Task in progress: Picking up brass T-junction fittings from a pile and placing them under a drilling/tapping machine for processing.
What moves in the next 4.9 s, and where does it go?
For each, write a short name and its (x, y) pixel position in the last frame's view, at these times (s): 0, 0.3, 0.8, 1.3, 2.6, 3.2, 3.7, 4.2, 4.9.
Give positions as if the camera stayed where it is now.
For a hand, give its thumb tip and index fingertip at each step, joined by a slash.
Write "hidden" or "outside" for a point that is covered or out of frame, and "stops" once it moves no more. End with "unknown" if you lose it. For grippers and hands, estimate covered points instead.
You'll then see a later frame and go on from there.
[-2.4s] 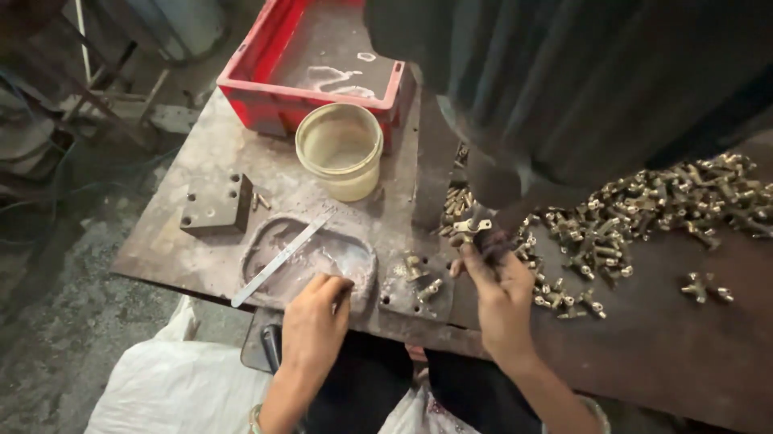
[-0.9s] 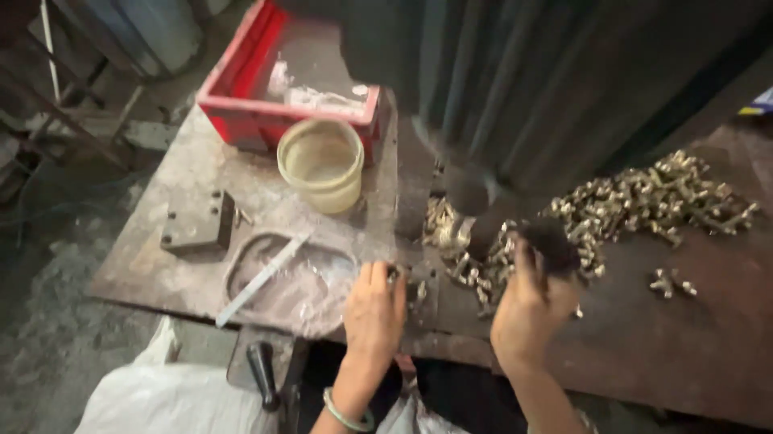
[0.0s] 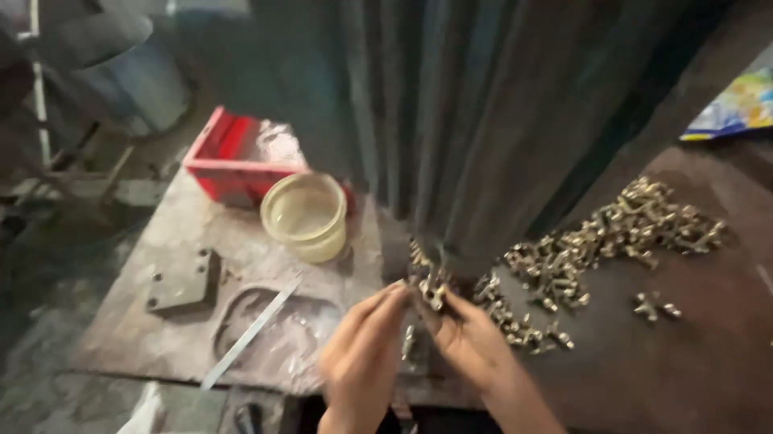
brass T-junction fitting: (434, 293) (436, 291) (432, 289) (420, 322) (432, 274) stops
brass fitting with flanged stem: (402, 288) (417, 274) hidden hidden hidden hidden hidden hidden (381, 330)
left hand: (400, 301)/(409, 277) (397, 301)/(371, 291) (377, 339)/(389, 311) (420, 336)/(407, 313) (395, 355)/(389, 321) (392, 351)/(389, 318) (393, 353)/(390, 320) (392, 348)/(390, 316) (380, 339)/(370, 314)
right hand: (449, 285)/(425, 278) (449, 287)/(431, 277) (448, 286)/(424, 274) (449, 341)/(438, 329) (413, 249)/(414, 277) (408, 276)/(416, 291) (398, 275)/(409, 295) (406, 268)/(417, 304) (404, 265)/(417, 300)

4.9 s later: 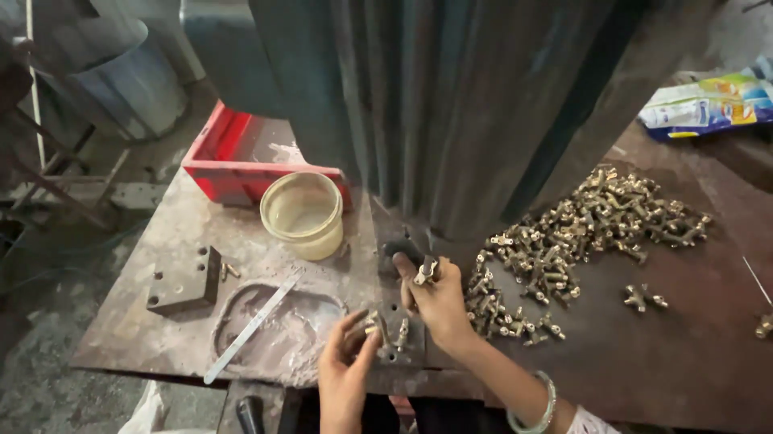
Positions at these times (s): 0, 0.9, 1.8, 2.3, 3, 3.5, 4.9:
brass T-junction fitting: (425, 272) (426, 321) (418, 347) (456, 380) (458, 396) (461, 402) (445, 395)
brass fitting with flanged stem: (377, 325) hidden (380, 306) stops
left hand: (376, 333)/(366, 309) (403, 326)/(400, 304) (399, 364)/(394, 344) (421, 407)/(412, 380) (427, 432)/(415, 400) (418, 426)/(400, 381) (409, 417)/(400, 381)
right hand: (398, 260)/(411, 294) (429, 322)/(417, 298) (429, 355)/(432, 347) (482, 381)/(476, 362) (486, 397)/(480, 366) (493, 408)/(492, 371) (474, 396)/(468, 368)

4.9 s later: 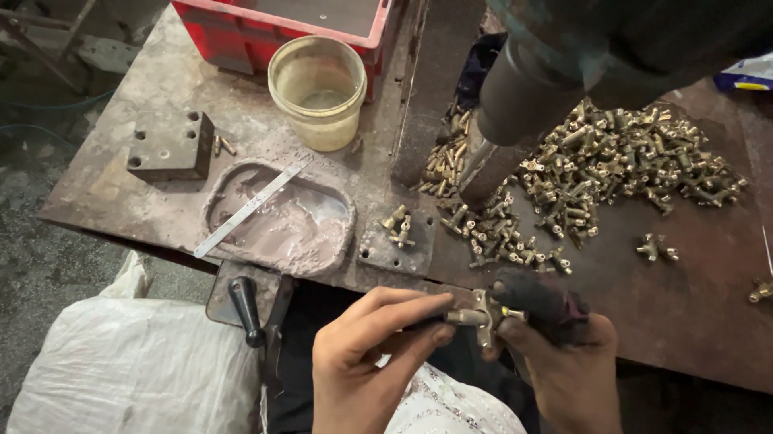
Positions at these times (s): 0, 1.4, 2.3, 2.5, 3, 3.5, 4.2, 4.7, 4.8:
brass T-junction fitting: (481, 318) (461, 307) hidden hidden hidden hidden hidden hidden hidden
brass T-junction fitting: (403, 231) (403, 231) (403, 231) (413, 237) (464, 196) (478, 187) (483, 179) (482, 184) (470, 187)
left hand: (446, 336)/(443, 298) (455, 336)/(445, 295) (341, 163)/(333, 134) (383, 239)/(379, 222) (462, 212)/(458, 187) (454, 286)/(462, 266) (474, 247)/(487, 242) (436, 307)/(462, 269) (439, 299)/(466, 272)
right hand: (503, 324)/(502, 295) (476, 323)/(482, 302) (441, 260)/(436, 238) (436, 252)/(425, 239) (456, 222)/(457, 202) (471, 198)/(459, 200) (473, 204)/(462, 192) (481, 199)/(460, 187) (473, 206)/(461, 195)

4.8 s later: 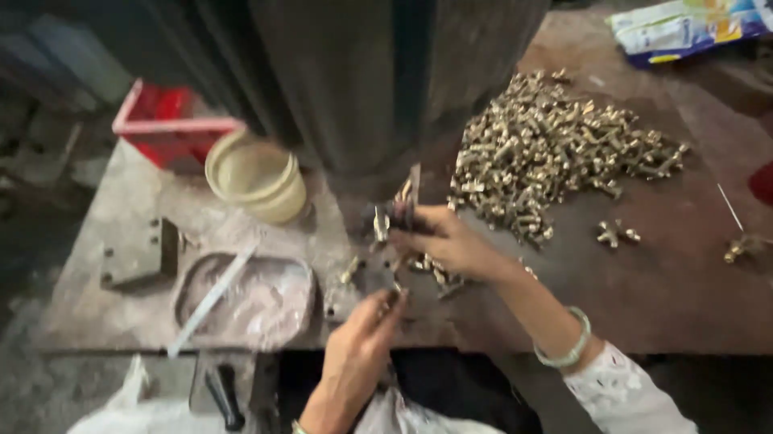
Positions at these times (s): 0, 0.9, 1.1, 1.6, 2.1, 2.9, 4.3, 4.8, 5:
brass T-junction fitting: (393, 295) (366, 285) stops
brass fitting with flanged stem: (350, 270) (350, 270) (350, 270) (350, 270) (350, 270) (350, 270) (354, 265) (355, 293) (352, 299)
small brass pin: hidden (408, 302) (374, 301) (275, 301) (297, 306) (364, 301) hidden hidden hidden
left hand: (394, 332)/(409, 300) (408, 349)/(413, 317) (408, 322)/(406, 307) (277, 311)/(279, 300) (288, 316)/(288, 304) (366, 309)/(354, 305) (350, 278)/(350, 262) (357, 302)/(347, 276) (355, 308)/(341, 283)

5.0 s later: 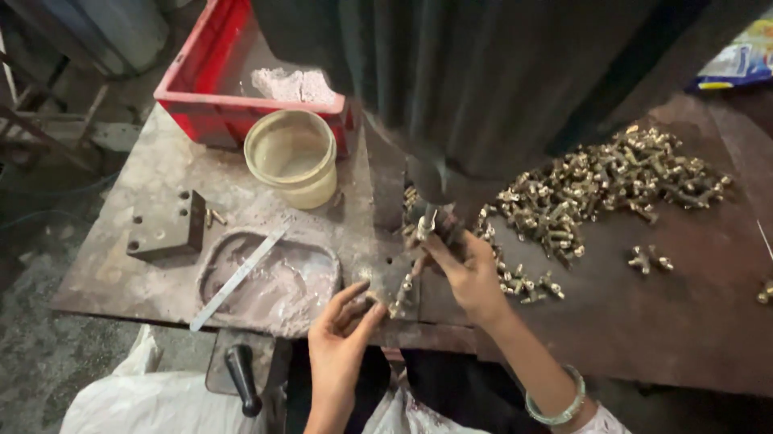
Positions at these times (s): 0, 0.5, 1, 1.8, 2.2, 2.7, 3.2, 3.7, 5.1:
brass T-junction fitting: (425, 225) (425, 228) (401, 321) hidden hidden hidden hidden hidden hidden
brass T-junction fitting: (403, 289) (403, 289) (403, 289) (402, 277) (422, 233) (435, 233) (445, 225) (426, 239) (427, 232)
brass T-junction fitting: hidden hidden hidden hidden hidden hidden (533, 234) (463, 324) (393, 297)
brass fitting with flanged stem: (372, 298) (408, 242) (373, 269) stops
left hand: (380, 309)/(366, 281) (387, 271)/(366, 236) (382, 321)/(382, 313) (374, 334)/(372, 319) (419, 250)/(411, 222) (491, 274)/(501, 253) (525, 234)/(512, 221) (446, 319)/(450, 301) (383, 347)/(388, 311)
right hand: (429, 240)/(417, 238) (434, 254)/(426, 238) (425, 322)/(435, 316) (415, 291)/(414, 274) (428, 257)/(423, 258) (428, 248)/(420, 243) (430, 244)/(425, 226) (427, 246)/(417, 236) (428, 245)/(417, 235)

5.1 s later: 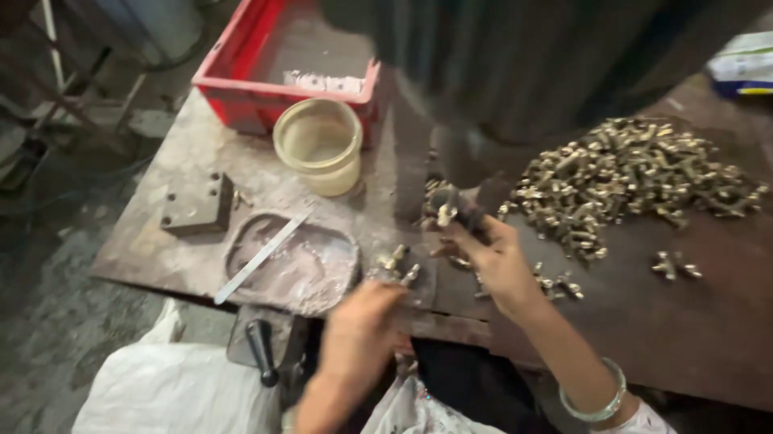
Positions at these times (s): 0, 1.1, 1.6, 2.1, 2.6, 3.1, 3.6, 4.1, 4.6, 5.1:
brass T-junction fitting: (447, 215) (441, 211) (442, 221) (438, 219) (436, 224) (429, 254) hidden hidden hidden hidden
brass T-junction fitting: (411, 276) (411, 276) (411, 276) (411, 276) (411, 276) (404, 277) (399, 278) (434, 225) (444, 217) (461, 213)
left hand: (397, 329)/(403, 293) (386, 311)/(383, 298) (391, 279)/(383, 270) (391, 290)/(386, 266) (392, 271)/(379, 237) (389, 272)/(388, 261) (336, 236)/(334, 219) (433, 245)/(425, 217) (429, 285)/(428, 268) (527, 255)/(525, 249)
right hand: (447, 230)/(436, 221) (444, 226)/(435, 223) (442, 232)/(431, 230) (440, 237)/(430, 234) (445, 235)/(433, 231) (434, 270)/(430, 268) (438, 303)/(427, 295) (441, 253)/(437, 232) (442, 237)/(435, 235) (449, 238)/(440, 231)

